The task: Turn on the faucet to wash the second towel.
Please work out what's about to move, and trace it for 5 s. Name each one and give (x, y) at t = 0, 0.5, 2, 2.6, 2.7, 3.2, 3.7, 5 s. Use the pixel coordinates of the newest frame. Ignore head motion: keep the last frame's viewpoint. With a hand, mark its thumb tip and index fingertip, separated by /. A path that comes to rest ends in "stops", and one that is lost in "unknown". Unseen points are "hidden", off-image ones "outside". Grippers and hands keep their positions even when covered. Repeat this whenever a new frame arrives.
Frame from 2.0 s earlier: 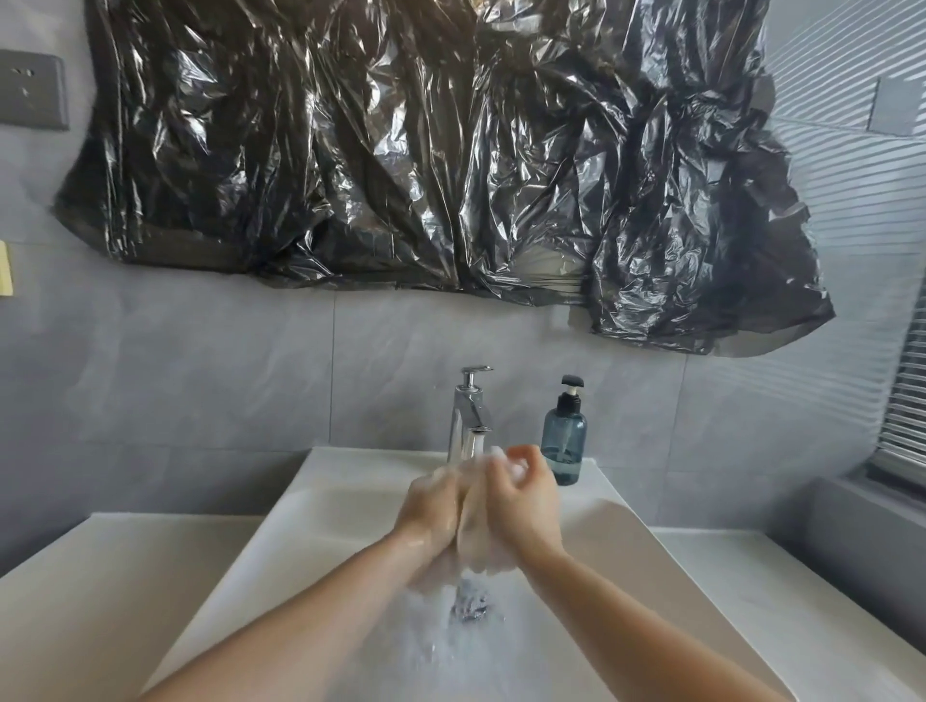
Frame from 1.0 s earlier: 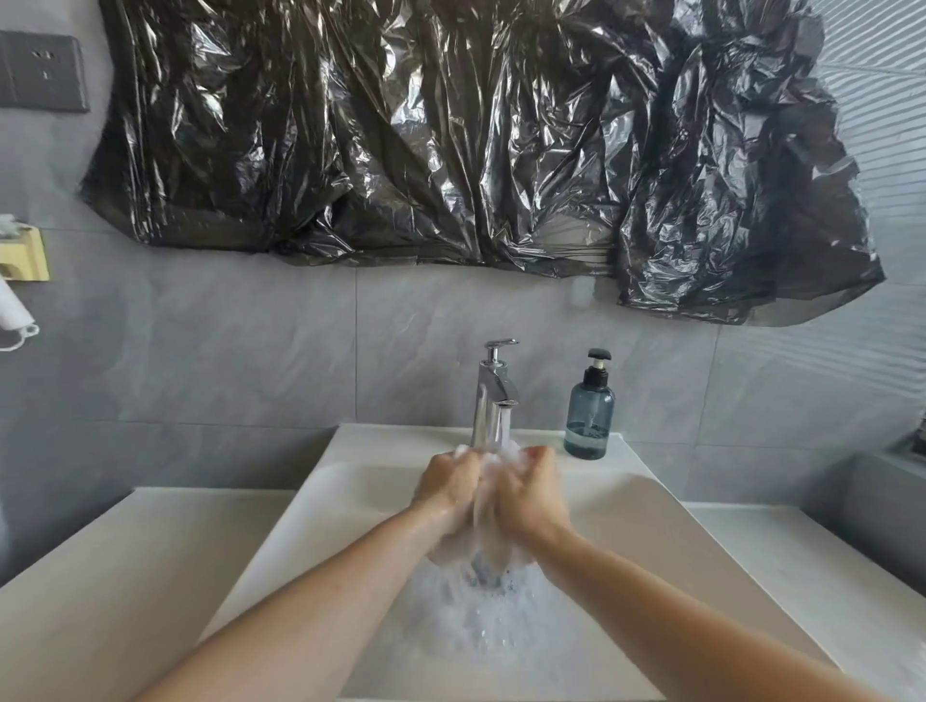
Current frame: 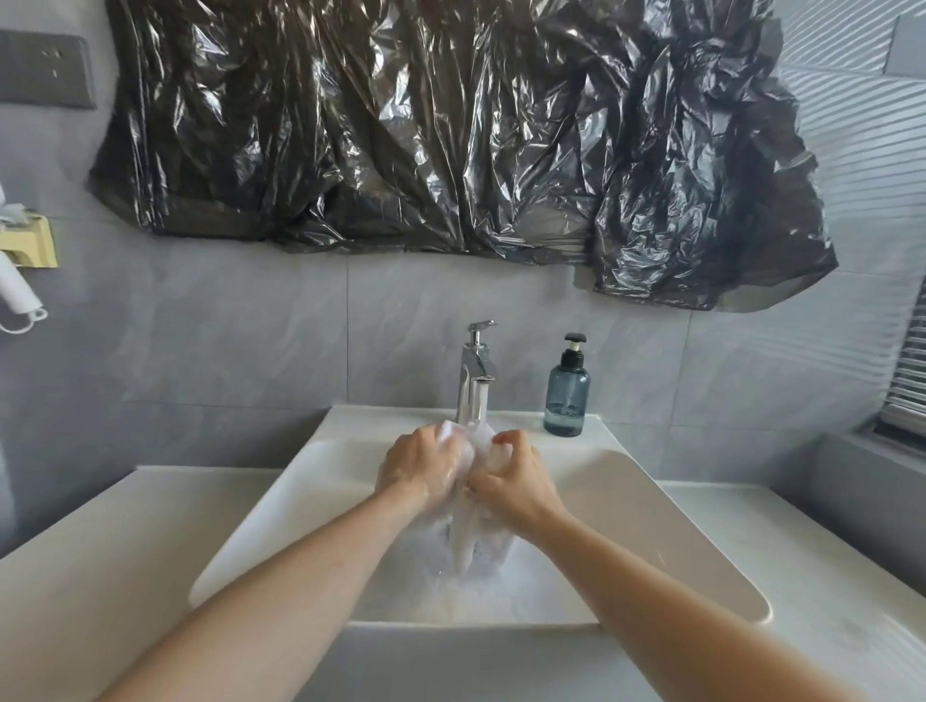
wet white towel: (469, 498) (466, 517) (473, 475) (465, 488) (460, 482) (460, 503) (460, 491) (483, 502)
left hand: (463, 430)/(460, 438) (459, 498)/(427, 470) (476, 409)/(480, 433) (477, 420)/(480, 448) (477, 416)/(474, 444) (443, 484)/(444, 469) (456, 464)/(469, 460) (484, 469)/(458, 474)
right hand: (476, 472)/(491, 446) (459, 552)/(471, 518) (502, 399)/(511, 410) (505, 403)/(509, 414) (486, 421)/(493, 430) (487, 481)/(494, 459) (470, 470)/(491, 453) (499, 459)/(512, 449)

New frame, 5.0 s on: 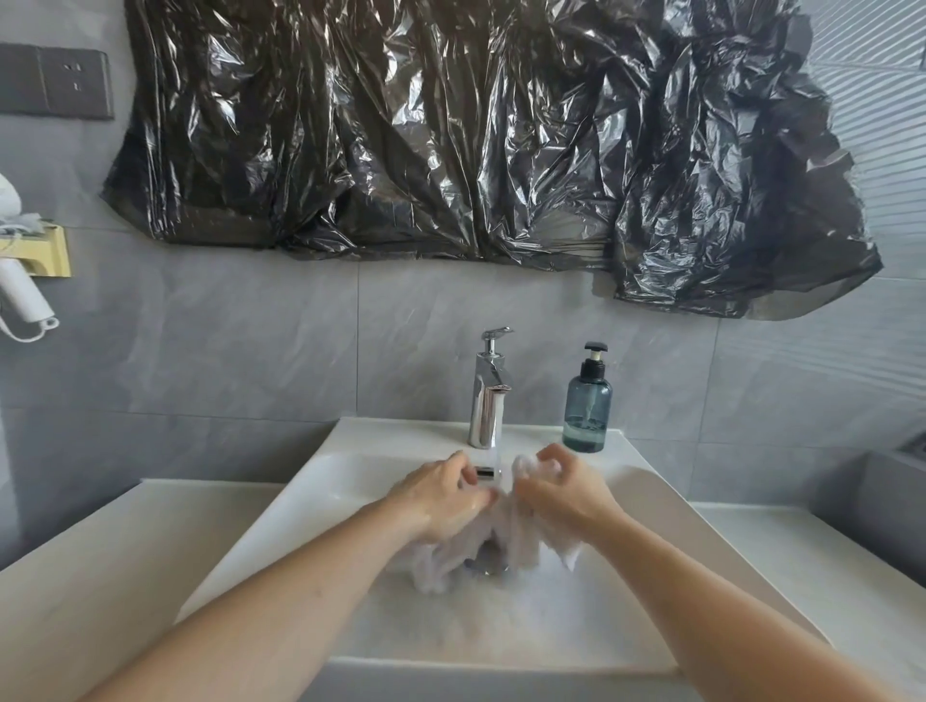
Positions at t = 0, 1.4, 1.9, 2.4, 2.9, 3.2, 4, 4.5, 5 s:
wet white towel: (499, 524) (477, 493) (470, 486) (473, 492) (483, 531) (477, 528) (476, 480) (488, 491) (498, 508)
left hand: (500, 488)/(473, 492) (463, 436)/(474, 460) (450, 433)/(465, 450) (473, 434)/(477, 459) (479, 516)/(453, 479) (442, 525)/(444, 517) (460, 425)/(466, 451) (480, 447)/(481, 469) (476, 476)/(463, 482)
right hand: (516, 477)/(531, 466) (480, 443)/(488, 444) (478, 448)/(469, 441) (502, 447)/(485, 449) (486, 517)/(520, 476) (496, 518)/(516, 502) (494, 442)/(483, 462) (526, 463)/(511, 467) (524, 461)/(544, 484)

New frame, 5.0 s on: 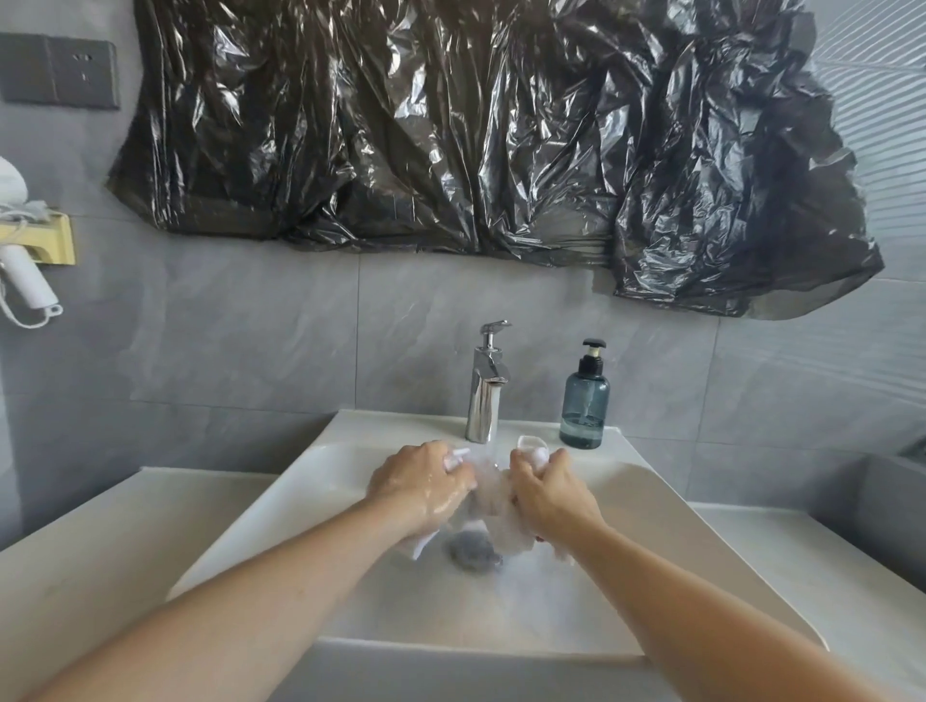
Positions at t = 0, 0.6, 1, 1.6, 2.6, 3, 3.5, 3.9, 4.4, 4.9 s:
wet white towel: (491, 498) (479, 516) (464, 505) (483, 516) (474, 529) (481, 507) (488, 493) (493, 503) (464, 504) (486, 522)
left hand: (470, 466)/(457, 472) (440, 522)/(451, 490) (399, 454)/(400, 466) (445, 463)/(437, 475) (461, 536)/(432, 493) (456, 459)/(448, 487) (491, 429)/(493, 448) (478, 430)/(481, 456) (453, 419)/(460, 434) (471, 442)/(438, 466)
right hand: (517, 452)/(538, 476) (503, 542)/(507, 494) (510, 457)/(524, 491) (523, 457)/(511, 449) (475, 554)/(494, 494) (513, 458)/(515, 469) (513, 407)/(518, 422) (510, 409)/(512, 433) (472, 435)/(488, 432) (512, 466)/(524, 461)

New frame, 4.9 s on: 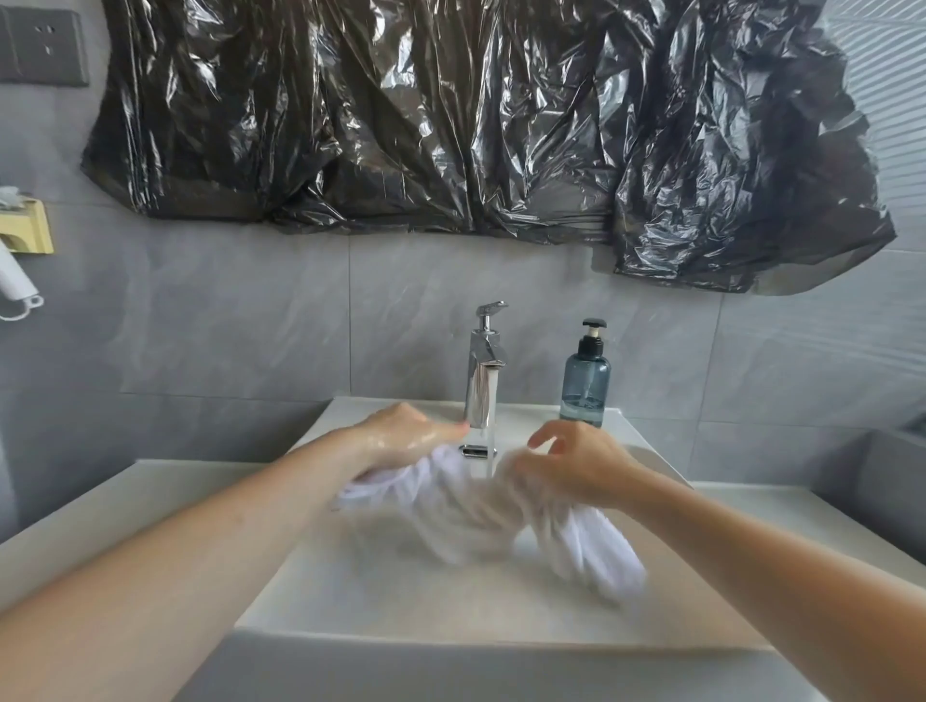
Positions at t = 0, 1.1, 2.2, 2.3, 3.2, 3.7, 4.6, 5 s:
wet white towel: (486, 510) (492, 487) (495, 475) (496, 488) (491, 499) (489, 490) (482, 490) (482, 484)
left hand: (469, 429)/(436, 454) (503, 408)/(505, 433) (461, 421)/(448, 458) (449, 430)/(446, 457) (490, 413)/(501, 448) (484, 416)/(493, 438) (478, 410)/(487, 428) (478, 408)/(486, 433)
right hand: (512, 452)/(524, 447) (514, 405)/(520, 417) (565, 430)/(559, 462) (568, 454)/(551, 446) (484, 411)/(495, 427) (506, 399)/(510, 413) (501, 391)/(501, 405) (500, 398)/(502, 409)

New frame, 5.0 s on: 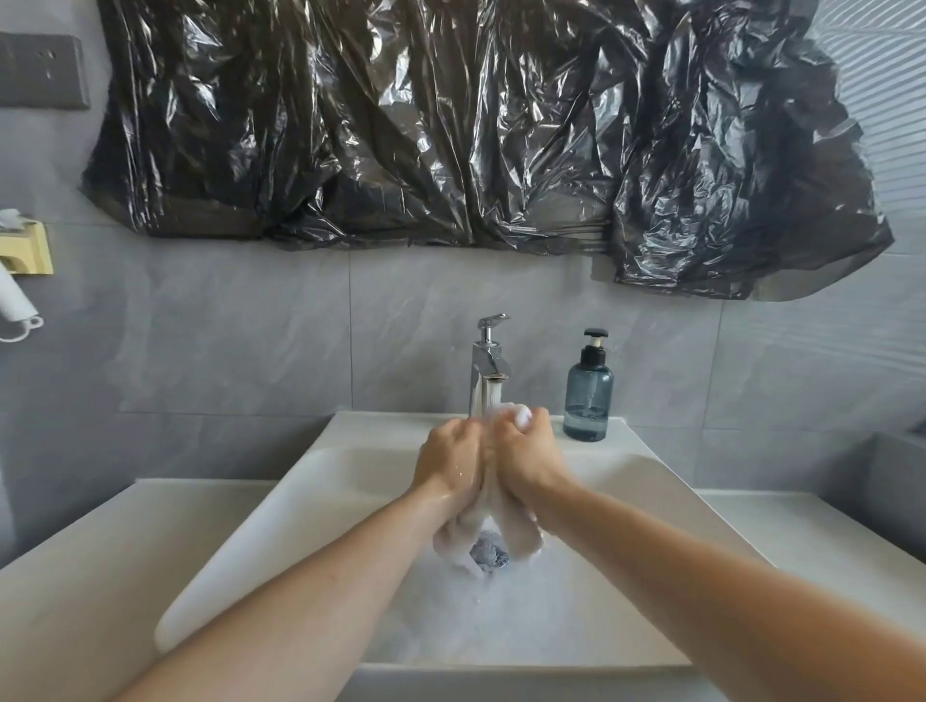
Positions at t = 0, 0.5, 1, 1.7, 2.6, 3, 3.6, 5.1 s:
wet white towel: (489, 499) (487, 512) (508, 489) (504, 535) (482, 509) (482, 519) (469, 535) (512, 526)
left hand: (483, 422)/(492, 447) (477, 426)/(489, 445) (501, 412)/(485, 457) (442, 508)/(451, 506) (485, 420)/(501, 438) (469, 432)/(473, 435) (450, 450)/(443, 467) (480, 534)/(463, 519)
right hand: (505, 412)/(507, 422) (505, 415)/(503, 427) (515, 415)/(516, 432) (519, 512)/(519, 496) (504, 418)/(509, 432) (529, 436)/(529, 456) (518, 523)/(522, 525) (579, 438)/(572, 445)

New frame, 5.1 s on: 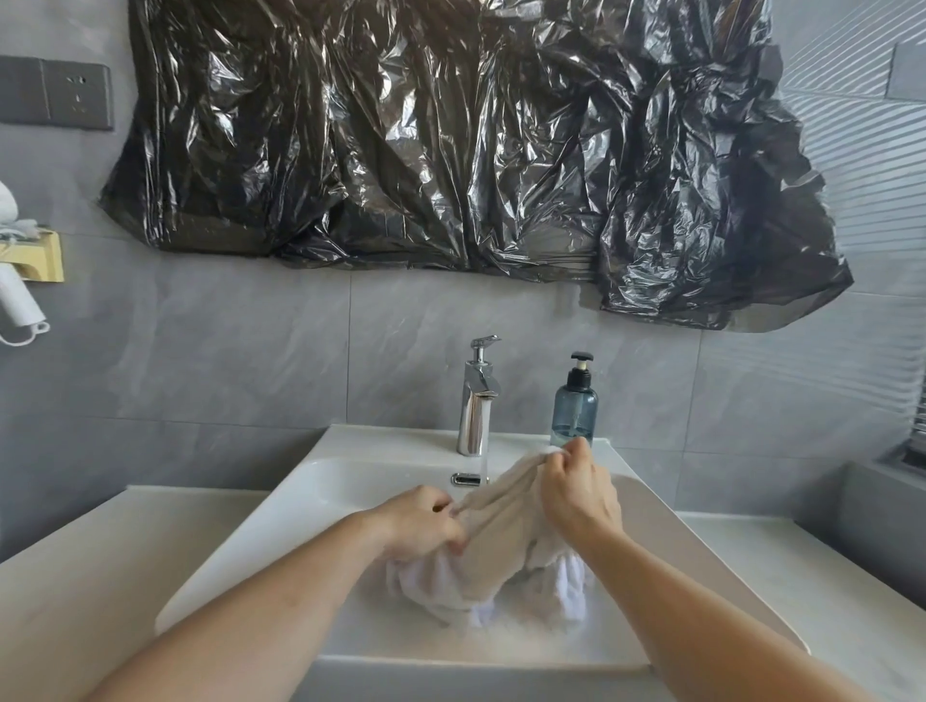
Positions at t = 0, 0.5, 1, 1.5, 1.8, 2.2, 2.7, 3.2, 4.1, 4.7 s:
wet white towel: (496, 538) (488, 542) (503, 507) (494, 544) (480, 521) (471, 532) (469, 506) (461, 510) (476, 527) (471, 539)
left hand: (465, 545)/(450, 531) (464, 501)/(452, 467) (442, 478)/(444, 477) (454, 568)/(482, 489) (455, 524)/(463, 499) (443, 516)/(436, 503) (459, 479)/(455, 486) (467, 437)/(471, 463) (485, 449)/(483, 481) (432, 557)/(436, 517)
right hand: (562, 455)/(556, 462) (511, 491)/(520, 503) (539, 465)/(542, 468) (502, 586)/(502, 514) (510, 507)/(485, 490) (472, 580)/(507, 507) (495, 485)/(504, 476) (470, 442)/(479, 461) (519, 454)/(515, 475) (493, 554)/(502, 516)

